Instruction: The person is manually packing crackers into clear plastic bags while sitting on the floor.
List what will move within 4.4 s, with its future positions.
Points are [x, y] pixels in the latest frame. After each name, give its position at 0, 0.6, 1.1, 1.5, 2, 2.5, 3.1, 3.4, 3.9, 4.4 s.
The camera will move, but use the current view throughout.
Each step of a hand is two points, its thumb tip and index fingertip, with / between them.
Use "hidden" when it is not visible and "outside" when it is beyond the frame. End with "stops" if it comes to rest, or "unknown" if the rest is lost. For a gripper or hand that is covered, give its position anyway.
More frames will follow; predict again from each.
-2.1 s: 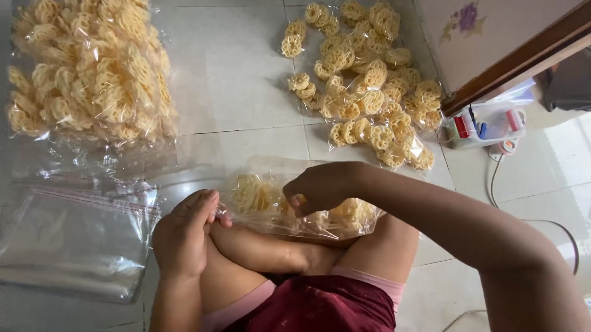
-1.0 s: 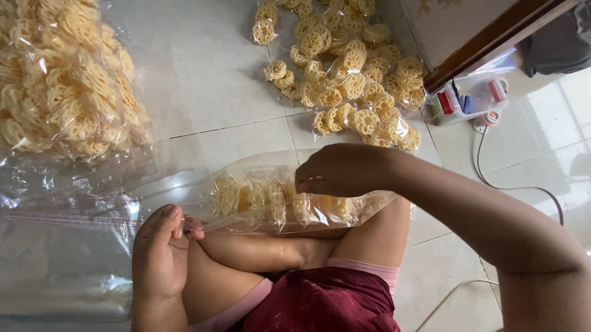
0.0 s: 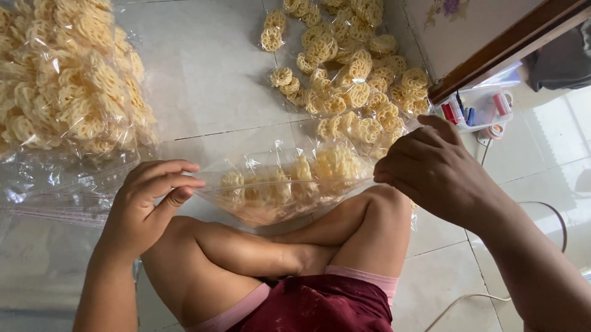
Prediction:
large clear bag filled with cracker packets: [288, 183] [289, 173] [313, 215] [311, 220] [265, 161] [32, 64] [63, 80] [65, 92] stops
left hand: [189, 189]/[203, 183] [186, 183]/[187, 185] [206, 204]/[217, 209] [262, 221]/[258, 220] [160, 165]/[118, 155] outside outside outside [110, 307]/[122, 307] [112, 305]/[118, 314]
right hand: [380, 175]/[379, 172] [397, 169]/[397, 166] [452, 218]/[427, 210] [358, 218]/[360, 189] [330, 140]/[330, 140] [55, 48]/[91, 34] [71, 65]/[113, 57] [272, 141]/[274, 134] [372, 191]/[369, 182] [365, 194]/[361, 190]

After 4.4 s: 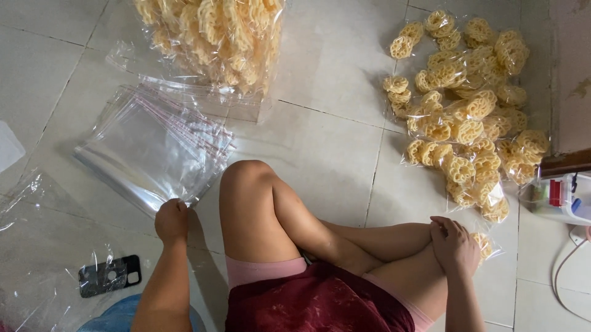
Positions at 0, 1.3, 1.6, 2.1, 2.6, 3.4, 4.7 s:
large clear plastic bag: [51, 254] hidden [326, 144] [368, 201] [314, 162] [319, 167] [319, 175]
right hand: [438, 225]/[432, 220] [437, 223]/[435, 220] [446, 225]/[441, 223] [434, 217]/[415, 210] [405, 202]/[389, 197] [389, 193]/[388, 199] [363, 219]/[371, 225]

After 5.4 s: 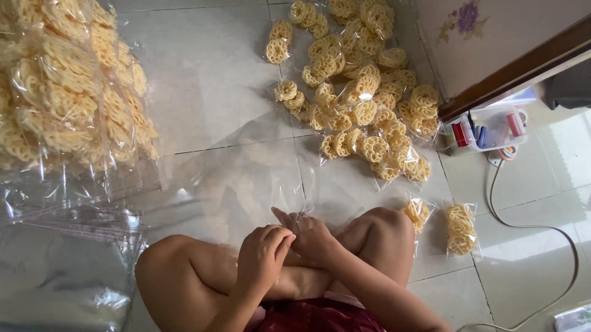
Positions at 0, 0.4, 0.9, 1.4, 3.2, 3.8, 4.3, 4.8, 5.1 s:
large clear plastic bag: [254, 194] [256, 202] [270, 181] [258, 196] [255, 166] [253, 178] [267, 195] [266, 190] [265, 197]
left hand: [292, 236]/[288, 238] [294, 239]/[289, 238] [287, 261]/[294, 262] [216, 243]/[214, 237] [214, 250]/[225, 220] [217, 258]/[243, 232] [216, 259]/[247, 234] [224, 254]/[240, 219] [225, 256]/[240, 218]
right hand: [282, 241]/[277, 211] [263, 211]/[250, 193] [261, 230]/[276, 200] [231, 206]/[258, 151] [269, 198]/[282, 158] [258, 198]/[263, 161] [285, 227]/[279, 211] [470, 229]/[490, 231] [454, 234]/[460, 237]

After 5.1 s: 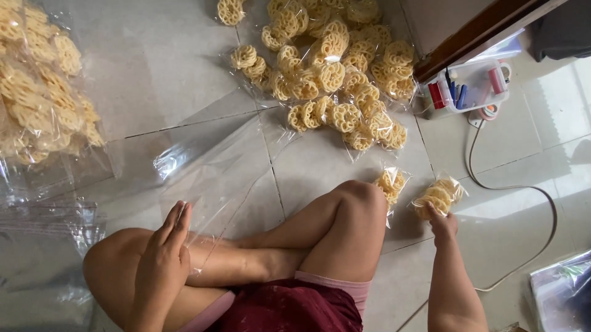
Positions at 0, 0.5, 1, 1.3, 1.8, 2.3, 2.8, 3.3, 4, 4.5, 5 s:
large clear plastic bag: [217, 180] [214, 183] [203, 178] [205, 173] [203, 171] [222, 173] [233, 157] [214, 134] [203, 162] [195, 106] [186, 121]
small packet of crackers: [438, 198] [426, 227] [466, 174] [469, 103] [252, 259] [250, 205] [252, 177] [247, 193] [236, 168] [212, 102] [196, 88]
small packet of crackers: [391, 185] [391, 185] [403, 169] [397, 98] [346, 128] stops
left hand: [177, 247]/[187, 205] [175, 244]/[183, 207] [176, 239]/[169, 207] [188, 240]/[186, 202] [201, 246]/[199, 203] [208, 240]/[233, 205] [204, 234]/[231, 206] [219, 281]/outside [232, 247]/[266, 219] [230, 236]/[269, 224] [253, 237]/[293, 217]
right hand: [430, 202]/[437, 205] [432, 234]/[411, 229] [460, 181]/[451, 174] [450, 128]/[468, 113] [280, 274]/[257, 218] [256, 223]/[265, 180] [262, 200]/[284, 186] [270, 252]/[311, 164] [235, 191]/[256, 154] [225, 142]/[242, 95] [212, 112]/[218, 75]

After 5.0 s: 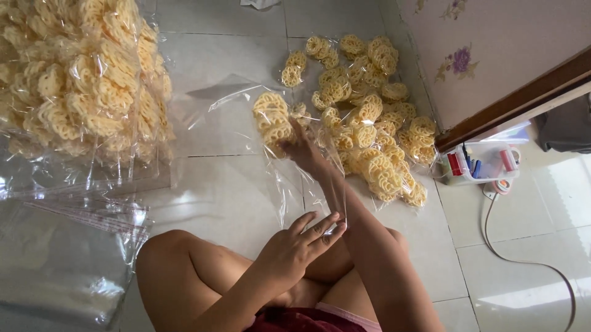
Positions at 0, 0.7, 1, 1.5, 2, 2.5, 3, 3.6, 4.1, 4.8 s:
large clear plastic bag: [268, 143] [283, 216] [289, 208] [278, 191] [290, 206] [288, 211] [279, 216] [276, 204] [271, 207] [256, 201]
small packet of crackers: [274, 123] [282, 189] [276, 169] [268, 151] [291, 135] [296, 127] [290, 160] [288, 151] [279, 153] [269, 141]
left hand: [303, 242]/[343, 227] [316, 282]/[352, 273] [342, 317]/[362, 295] [267, 203]/[285, 203] [224, 202]/[259, 197] [238, 216]/[256, 214] [227, 200]/[236, 205] [234, 200]/[240, 200] [221, 194]/[231, 193] [198, 193]/[205, 191]
right hand: [282, 142]/[291, 117] [352, 245]/[358, 248] [287, 161]/[294, 151] [275, 165]/[285, 149] [279, 164]/[301, 138] [287, 156]/[301, 127] [282, 186]/[273, 177] [282, 185]/[278, 168] [274, 170]/[284, 151] [290, 162]/[271, 151]

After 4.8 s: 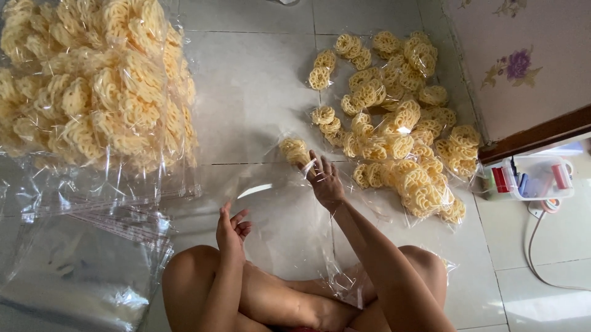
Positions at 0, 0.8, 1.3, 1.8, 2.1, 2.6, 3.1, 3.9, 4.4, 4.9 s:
large clear plastic bag: [282, 217] [299, 217] [298, 218] [301, 214] stops
small packet of crackers: [448, 269] [448, 269] [496, 281] [327, 263] [325, 279] [330, 280] [322, 290] [316, 299] [308, 279] [310, 253]
left hand: [222, 209]/[229, 204] [249, 219]/[230, 209] [240, 223]/[218, 214] [319, 277]/[318, 249] [314, 287]/[315, 276] [323, 312]/[318, 271] [318, 291]/[319, 278] [316, 286]/[316, 272] [301, 273]/[305, 271] [297, 261]/[289, 236]
right hand: [317, 174]/[297, 163] [448, 293]/[456, 290] [478, 282]/[491, 296] [330, 296]/[341, 266] [351, 266]/[347, 278] [351, 268]/[340, 248] [337, 284]/[326, 266] [326, 280]/[314, 268] [336, 265]/[320, 255] [360, 274]/[343, 248]

